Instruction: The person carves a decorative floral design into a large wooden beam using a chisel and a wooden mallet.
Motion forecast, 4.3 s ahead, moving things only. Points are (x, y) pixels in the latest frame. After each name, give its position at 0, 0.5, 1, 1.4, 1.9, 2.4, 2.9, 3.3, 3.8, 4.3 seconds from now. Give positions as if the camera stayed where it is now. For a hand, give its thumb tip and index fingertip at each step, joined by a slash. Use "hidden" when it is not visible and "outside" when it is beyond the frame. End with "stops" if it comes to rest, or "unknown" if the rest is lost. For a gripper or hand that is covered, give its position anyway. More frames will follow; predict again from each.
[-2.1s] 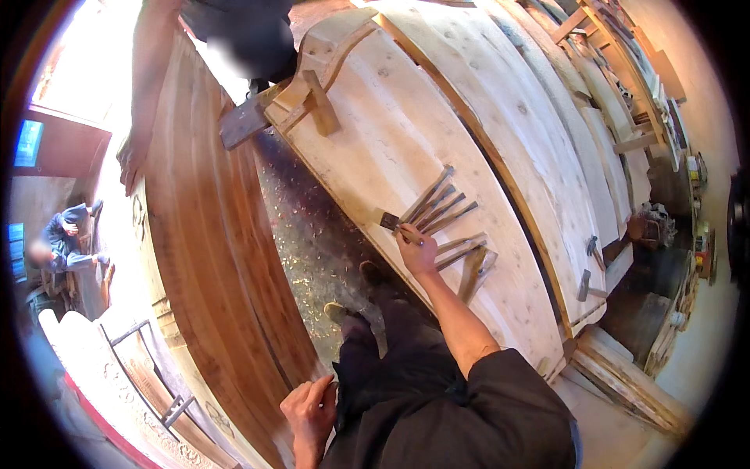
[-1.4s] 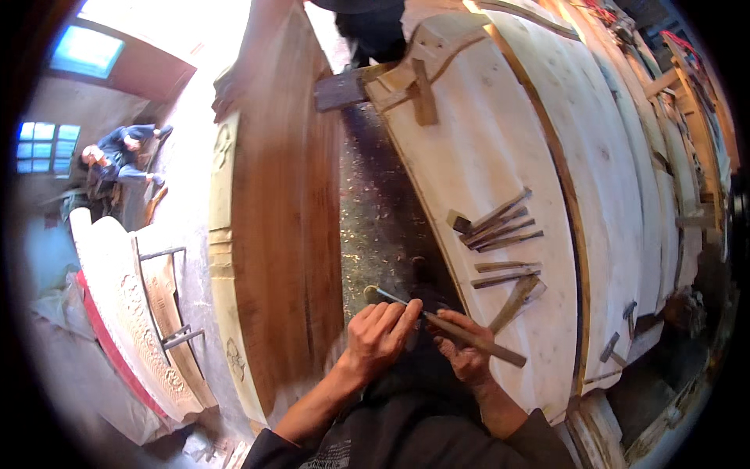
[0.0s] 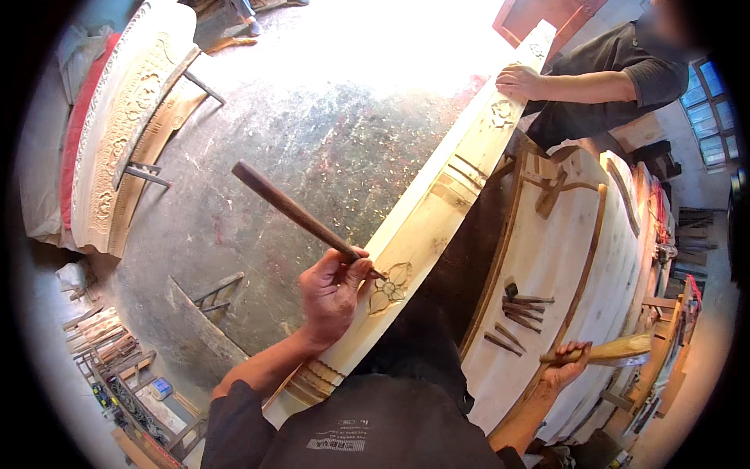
long wooden-handled carving chisel: (305, 219) (302, 229) (309, 233) (315, 235) (349, 238) (347, 243) (345, 248) (339, 237) (342, 251) (338, 245)
wooden mallet: (607, 351) (589, 299) (585, 304) (589, 298) (578, 279) (404, 204) (445, 164) (488, 120) (439, 185) (459, 145)
left hand: (366, 262)/(366, 256) (368, 268)/(366, 262) (372, 270)/(368, 263) (376, 271)/(373, 265) (383, 275)/(382, 269) (375, 272)/(377, 267) stops
right hand: (590, 342)/(584, 342) (560, 299)/(573, 275) (547, 305)/(563, 276) (546, 300)/(561, 264) (522, 283)/(545, 240) (457, 188)/(467, 75) (472, 169)/(451, 84) (469, 126)/(454, 68) (483, 179)/(435, 120) (468, 170)/(464, 112)

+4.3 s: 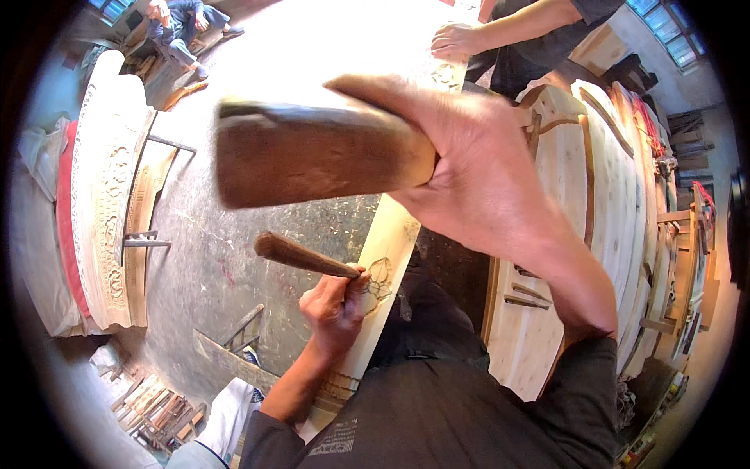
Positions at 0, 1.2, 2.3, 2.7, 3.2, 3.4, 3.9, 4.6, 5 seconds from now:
long wooden-handled carving chisel: (314, 260) (264, 293) (276, 299) (275, 302) (284, 301) (288, 300) (297, 299) (276, 338) (278, 306)
wooden mallet: (328, 152) (397, 160) (415, 187) (377, 212) (312, 258) (212, 299) (224, 282) (341, 199) (395, 197)
left hand: (359, 273)/(358, 269) (333, 290)/(330, 285) (345, 291)/(342, 288) (343, 292)/(341, 289) (348, 294)/(343, 286) (351, 301)/(349, 290) (352, 292)/(349, 289) (340, 301)/(333, 302) (353, 297)/(346, 297)
right hand: (386, 158)/(353, 105) (392, 201)/(399, 166) (402, 246)/(413, 188) (383, 265)/(387, 182) (358, 264)/(323, 182) (347, 241)/(273, 171) (332, 191)/(262, 135) (375, 211)/(348, 143) (410, 235)/(413, 157)

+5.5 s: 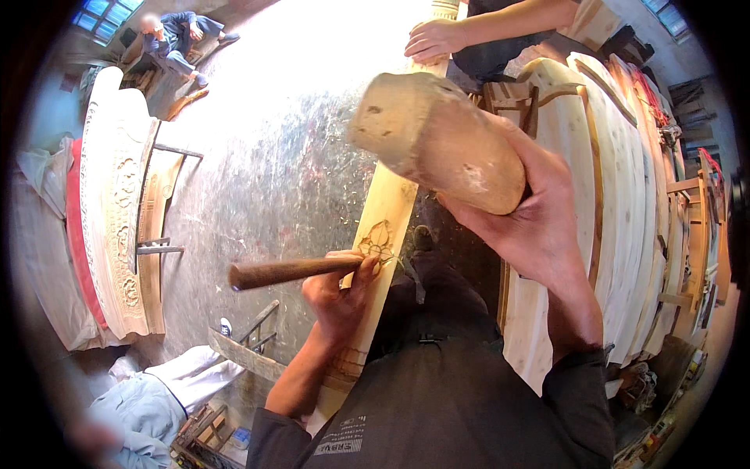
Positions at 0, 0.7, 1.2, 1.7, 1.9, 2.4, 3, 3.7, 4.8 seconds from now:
long wooden-handled carving chisel: (302, 269) (430, 342) (434, 345) (435, 345) (435, 344) (441, 336) (454, 304) (445, 306) (338, 197)
wooden mallet: (439, 141) (597, 256) (598, 260) (598, 264) (600, 266) (610, 298) (648, 368) (651, 314) (606, 237)
left hand: (372, 258)/(362, 260) (408, 292)/(394, 288) (410, 292)/(396, 288) (409, 291)/(397, 287) (409, 291)/(396, 287) (407, 288)/(397, 283) (398, 280)/(398, 270) (397, 282)/(394, 268) (381, 238)/(372, 239)
right hand: (441, 194)/(458, 123) (538, 264)/(580, 207) (531, 268)/(578, 202) (530, 272)/(578, 205) (528, 273)/(577, 204) (542, 296)/(604, 224) (568, 348)/(633, 295) (588, 285)/(642, 236) (538, 245)/(584, 190)

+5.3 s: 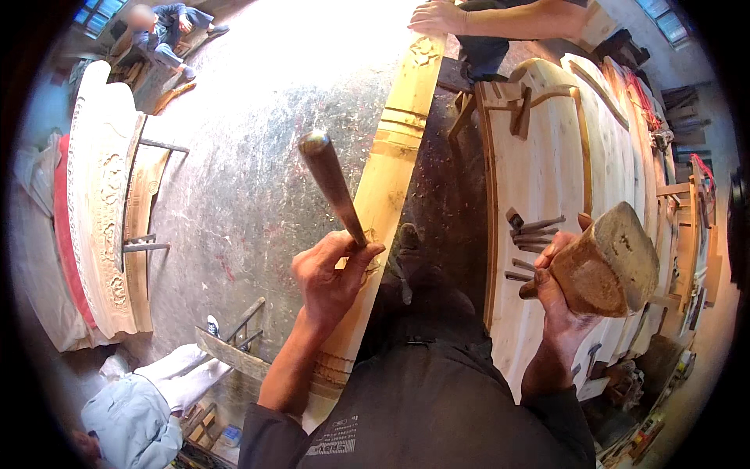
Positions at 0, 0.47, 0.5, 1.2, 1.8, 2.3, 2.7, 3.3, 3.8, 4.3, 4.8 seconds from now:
long wooden-handled carving chisel: (337, 195) (359, 190) (359, 190) (404, 231) (416, 232) (408, 238) (416, 241) (444, 222) (239, 234) (253, 269) (261, 281)
wooden mallet: (601, 264) (598, 266) (598, 265) (507, 176) (681, 226) (547, 155) (601, 162) (585, 158) (574, 174) (558, 177) (549, 171)
left hand: (375, 246)/(364, 245) (381, 245)/(367, 238) (381, 246)/(367, 239) (390, 258)/(377, 244) (395, 259)/(393, 232) (391, 264)/(387, 236) (395, 264)/(393, 238) (394, 250)/(394, 232) (294, 247)/(279, 238) (321, 268)/(313, 255) (329, 274)/(314, 261)
right hand: (533, 271)/(578, 218) (530, 276)/(555, 247) (530, 276)/(553, 247) (523, 193)/(569, 116) (571, 201)/(611, 122) (542, 181)/(573, 113) (537, 203)/(569, 165) (517, 193)/(536, 169) (513, 205)/(527, 181) (495, 213)/(518, 173) (486, 211)/(509, 174)

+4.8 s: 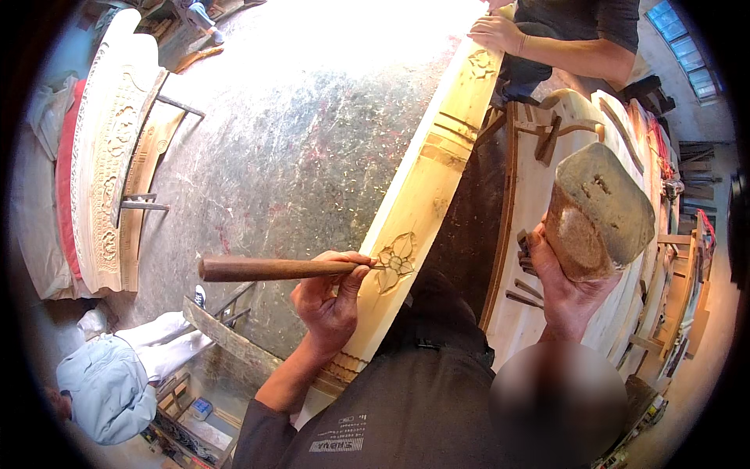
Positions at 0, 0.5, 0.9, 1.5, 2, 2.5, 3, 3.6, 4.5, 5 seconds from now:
long wooden-handled carving chisel: (287, 269) (289, 265) (304, 291) hidden hidden hidden hidden (444, 322) (600, 291) (610, 295)
wooden mallet: (598, 213) (589, 211) (518, 202) (186, 274) (310, 242) (409, 181) (455, 179) (499, 314) (537, 321) (587, 316)
left hand: (361, 271)/(350, 256) (356, 266)/(348, 255) (370, 270)/(363, 263) (370, 270)/(364, 264) (380, 262)/(375, 262) (384, 266)/(379, 263) (388, 277)/(380, 272) (385, 317)/(384, 312) (494, 299)/(498, 295) (504, 289)/(511, 282)
right hand: (535, 237)/(563, 208) (533, 235)/(554, 211) (489, 230)/(528, 171) (303, 194)/(253, 131) (414, 206)/(324, 125) (416, 199)/(412, 155) (445, 213)/(454, 177) (488, 323)/(496, 314) (506, 312)/(505, 309) (523, 281)/(516, 287)

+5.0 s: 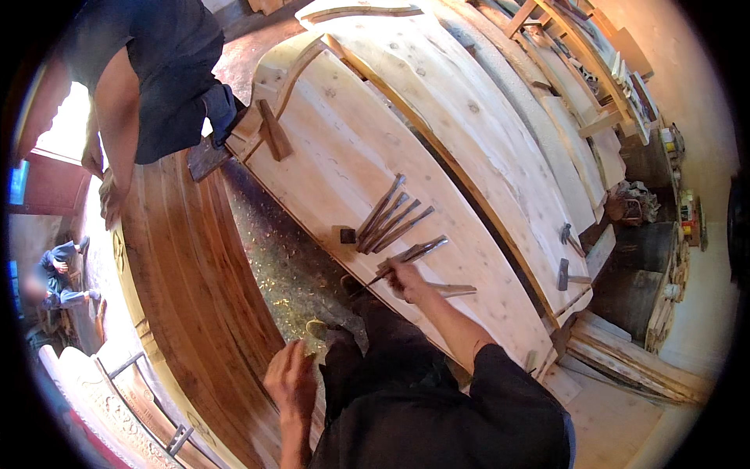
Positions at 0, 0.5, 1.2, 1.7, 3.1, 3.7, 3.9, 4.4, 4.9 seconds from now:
long wooden-handled carving chisel: (401, 263) (407, 230) (407, 223) stops
wooden-handled carving gouge: (403, 230) (403, 230) (403, 230) (403, 230) (404, 224) (368, 255) (367, 253) (340, 328) (275, 387)
left hand: (303, 356)/(301, 346) (193, 418)/(184, 412) (191, 411)/(188, 412) (194, 409)/(187, 412) (195, 416)/(188, 415) (194, 410)/(184, 408) (194, 410)/(184, 409) (263, 388)/(257, 376) (265, 378)/(257, 373)
right hand: (386, 258)/(386, 271) (408, 229)/(409, 238) (384, 221)/(390, 223) (368, 217)/(377, 222) (403, 222)/(409, 234) (357, 240)/(354, 252) (354, 238)/(352, 246) (317, 321)/(321, 330) (394, 290)/(397, 279)

